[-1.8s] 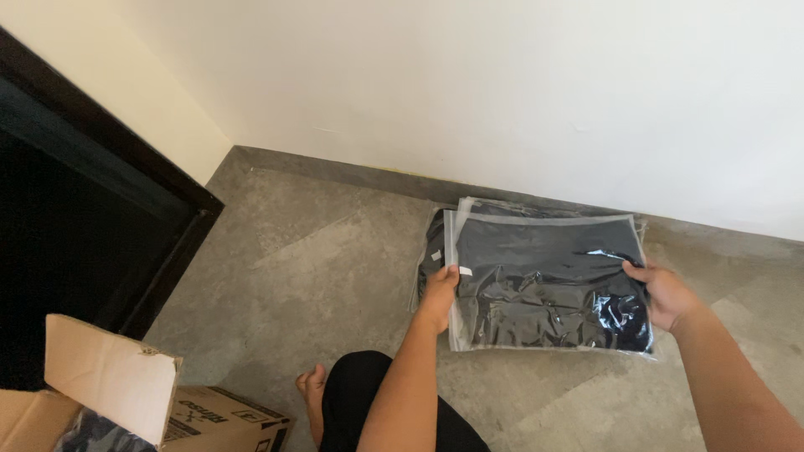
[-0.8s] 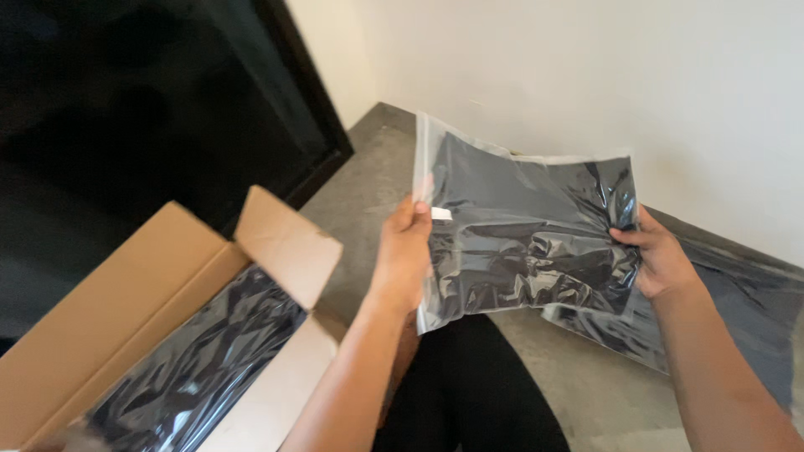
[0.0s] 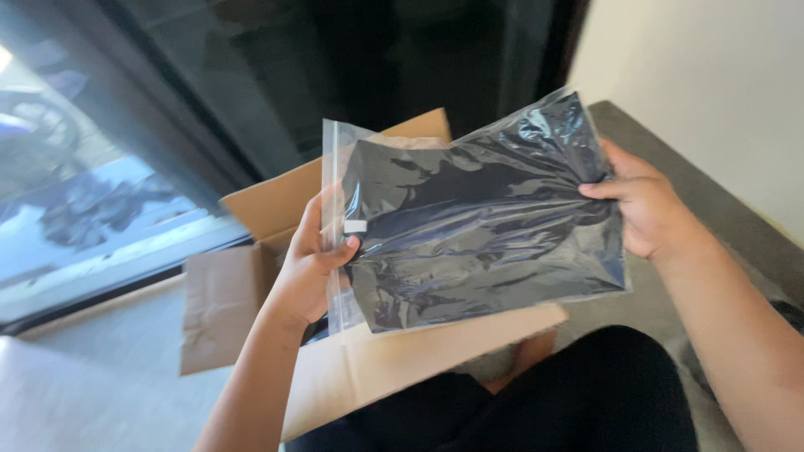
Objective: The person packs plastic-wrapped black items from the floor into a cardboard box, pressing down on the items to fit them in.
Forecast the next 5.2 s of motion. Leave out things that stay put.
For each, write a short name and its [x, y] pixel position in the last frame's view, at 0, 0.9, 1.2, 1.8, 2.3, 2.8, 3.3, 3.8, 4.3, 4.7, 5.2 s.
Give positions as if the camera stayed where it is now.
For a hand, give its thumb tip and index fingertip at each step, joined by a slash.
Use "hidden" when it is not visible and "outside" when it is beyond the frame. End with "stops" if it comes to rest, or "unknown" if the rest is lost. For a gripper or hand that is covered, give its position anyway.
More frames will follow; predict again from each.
black garment in clear plastic bag: [475, 223] [386, 260] [385, 257] [376, 259] [380, 259] [381, 264] [382, 268] [371, 267] [375, 265] [385, 262] [378, 264]
left hand: [357, 239]/[344, 188] [317, 283]/[297, 230] [299, 262]/[270, 225] [340, 319]/[344, 256] [342, 315]/[351, 257] [331, 309]/[349, 265] [329, 301]/[352, 268] [331, 334]/[333, 317] [321, 301]/[328, 274] [322, 306]/[342, 252] [345, 301]/[356, 267]
right hand: [583, 195]/[567, 141] [443, 232]/[419, 210] [452, 259]/[425, 218] [436, 284]/[407, 258] [443, 284]/[396, 249] [449, 282]/[394, 247] [449, 285]/[395, 249] [461, 284]/[445, 277] [453, 239]/[438, 240] [473, 257]/[428, 222] [449, 278]/[415, 256]

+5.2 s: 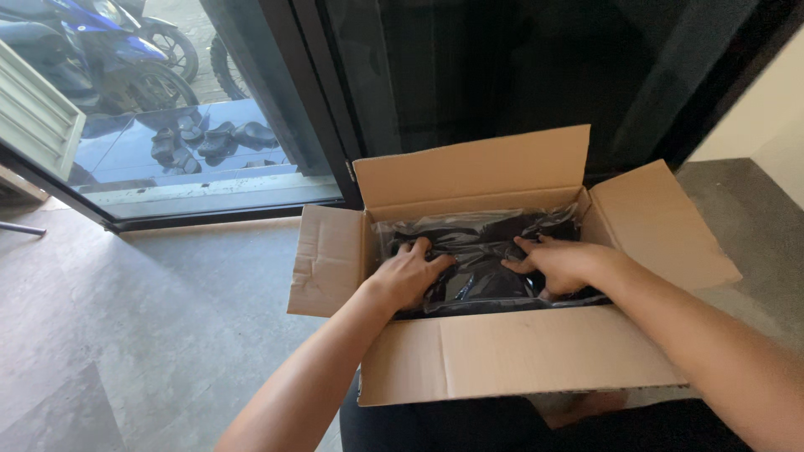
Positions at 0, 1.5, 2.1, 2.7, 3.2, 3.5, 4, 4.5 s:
black garment in clear plastic bag: [480, 265] [561, 277] [355, 352] stops
navy garment in clear plastic bag: hidden hidden outside [719, 396] [714, 395] [726, 402] [732, 430] [725, 435]
left hand: [429, 291]/[449, 261] [564, 275]/[561, 247] [702, 379]/[704, 345] [586, 358]/[586, 345] [580, 348]/[580, 346] [620, 344]/[591, 327] [623, 365]/[634, 361] [613, 350]/[625, 330]
right hand: [544, 301]/[509, 268] [590, 285]/[575, 236] outside outside outside outside outside outside

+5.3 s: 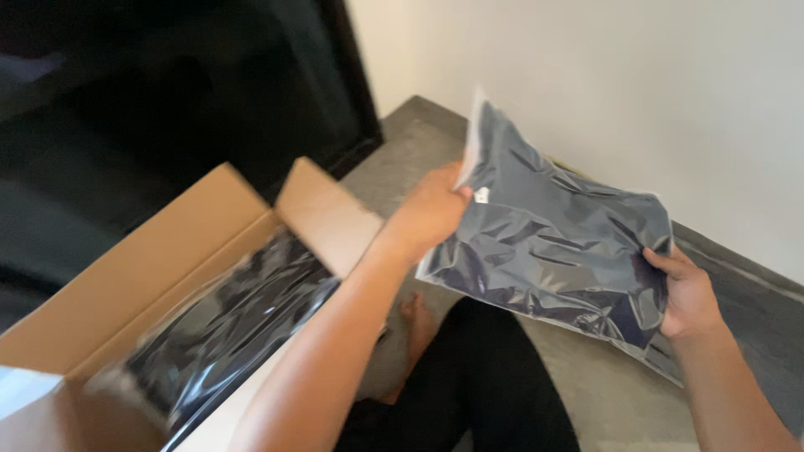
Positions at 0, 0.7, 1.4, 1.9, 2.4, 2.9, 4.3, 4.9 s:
navy garment in clear plastic bag: [559, 245] [243, 288] [235, 315] [232, 314] [218, 323] [225, 320] [223, 318] [238, 317]
left hand: [467, 192]/[480, 171] [103, 368]/[67, 309] [151, 399]/[98, 360] [214, 384]/[175, 327] [199, 371]/[186, 337] [218, 394]/[205, 333] [210, 379]/[196, 328] [289, 302]/[280, 274]
right hand: [645, 252]/[638, 232] [339, 197]/[320, 178] [283, 236]/[274, 179] [302, 300]/[268, 278] [281, 330]/[237, 292] [290, 328]/[236, 290] [295, 319]/[249, 299] [338, 266]/[311, 239]

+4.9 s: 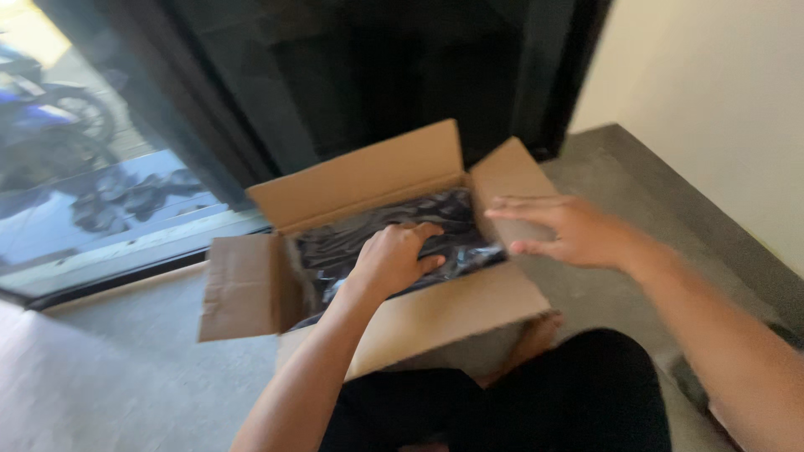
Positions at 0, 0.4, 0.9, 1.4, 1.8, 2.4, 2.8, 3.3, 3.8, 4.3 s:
navy garment in clear plastic bag: [396, 251] [556, 213] stops
black garment in clear plastic bag: hidden outside outside outside outside outside outside outside [764, 281] [548, 210]
left hand: [439, 258]/[439, 232] [731, 345]/[738, 323] [740, 396]/[723, 370] [736, 389]/[730, 384] [787, 373]/[756, 367] outside/[803, 389] [745, 360]/[732, 356] [801, 309]/[797, 297] [729, 207]/[734, 173] [433, 218]/[430, 173]
right hand: [507, 243]/[487, 211] outside outside outside outside outside outside outside outside [667, 200]/[655, 165]

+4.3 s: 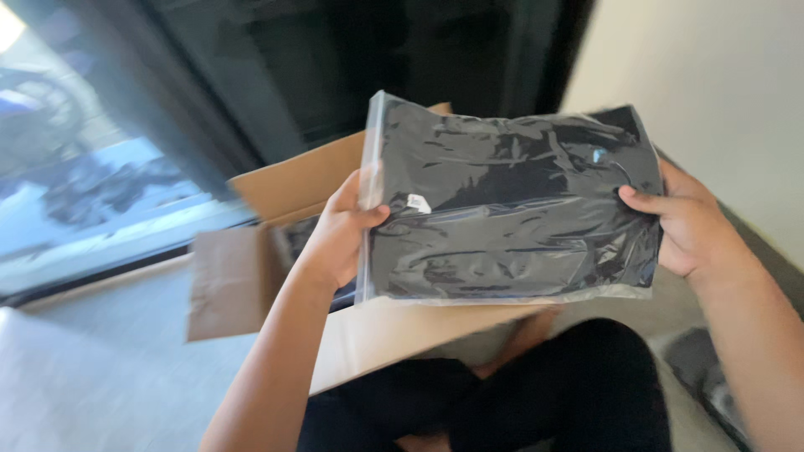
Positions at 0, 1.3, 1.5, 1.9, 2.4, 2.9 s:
black garment in clear plastic bag: [513, 205] [402, 237] [402, 240] [397, 244] [402, 244] [401, 238]
left hand: [387, 213]/[387, 166] [352, 299]/[346, 244] [352, 292]/[339, 239] [339, 283]/[358, 238] [346, 289]/[362, 239] [347, 285]/[362, 233]
right hand: [621, 198]/[612, 162] [458, 264]/[436, 217] [450, 261]/[432, 215] [456, 275]/[416, 228] stops

